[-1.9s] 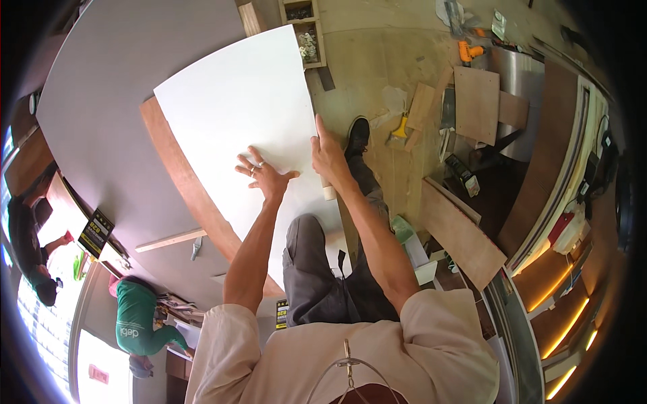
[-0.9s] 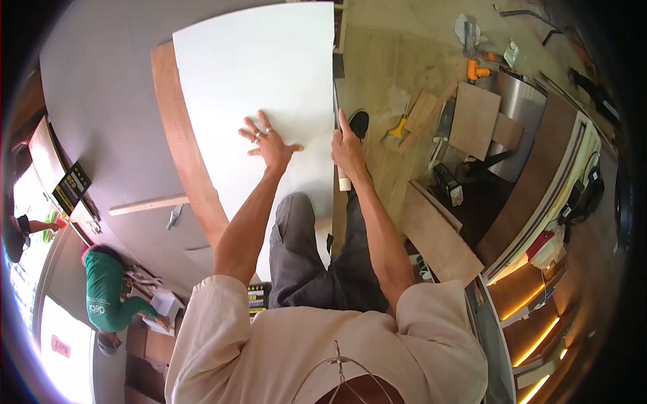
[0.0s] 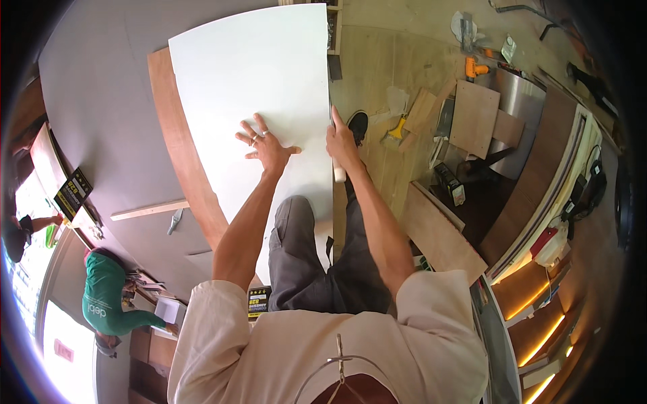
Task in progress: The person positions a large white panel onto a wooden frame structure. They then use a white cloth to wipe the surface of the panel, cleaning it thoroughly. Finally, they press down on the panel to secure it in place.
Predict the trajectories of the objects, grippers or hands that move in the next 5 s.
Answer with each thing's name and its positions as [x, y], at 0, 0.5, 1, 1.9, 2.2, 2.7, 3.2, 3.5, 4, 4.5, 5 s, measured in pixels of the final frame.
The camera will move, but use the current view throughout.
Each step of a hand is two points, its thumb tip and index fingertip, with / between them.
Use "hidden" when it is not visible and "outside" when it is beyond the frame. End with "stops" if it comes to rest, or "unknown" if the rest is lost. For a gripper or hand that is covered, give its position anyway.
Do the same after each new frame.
metal file with a pale wooden handle: [333, 124] [333, 130] [333, 151] [333, 147] [333, 146] [341, 161] [332, 164] [333, 158] [327, 173] [332, 164] [331, 186]
right hand: [330, 123]/[335, 105] [330, 131]/[337, 111] [331, 148]/[340, 128] [330, 148]/[337, 129] [329, 151]/[335, 133] [339, 167]/[347, 148] [330, 168]/[340, 148] [332, 161]/[338, 141] [326, 178]/[332, 159] [329, 167]/[334, 149] [329, 189]/[335, 168]

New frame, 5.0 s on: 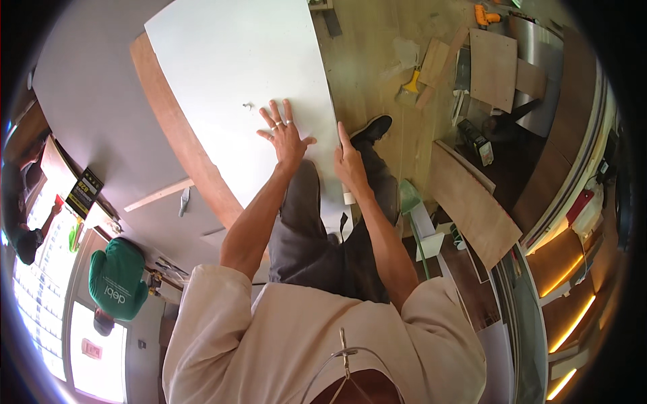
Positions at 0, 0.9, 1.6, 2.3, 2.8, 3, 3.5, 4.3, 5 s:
metal file with a pale wooden handle: [340, 143] [343, 139] [344, 145] [345, 151] [340, 154] [336, 157] [335, 142] [348, 163] [348, 159]
right hand: [338, 147]/[343, 123] [341, 145]/[346, 125] [342, 152]/[346, 132] [343, 155]/[347, 136] [340, 154]/[343, 138] [334, 160]/[340, 142] [331, 142]/[340, 124] [349, 163]/[349, 146] [346, 155]/[344, 142]

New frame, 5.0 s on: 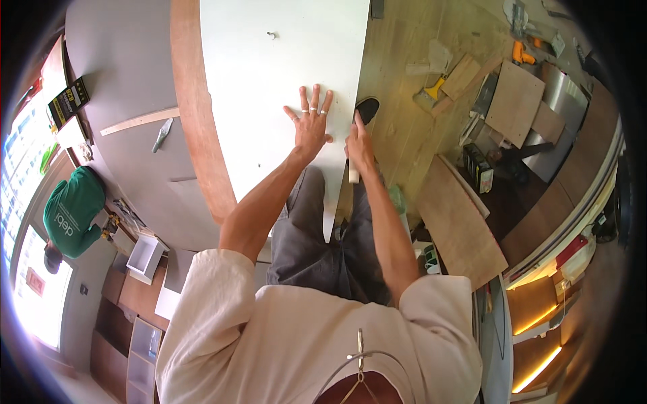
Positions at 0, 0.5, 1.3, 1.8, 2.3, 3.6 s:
metal file with a pale wooden handle: [355, 130] [352, 146] [349, 144] [351, 153] [346, 160] [344, 166]
right hand: [354, 124]/[355, 113] [352, 140]/[358, 125] [348, 141]/[353, 127] [350, 152]/[354, 137] [346, 160]/[350, 145] [344, 166]/[350, 150]

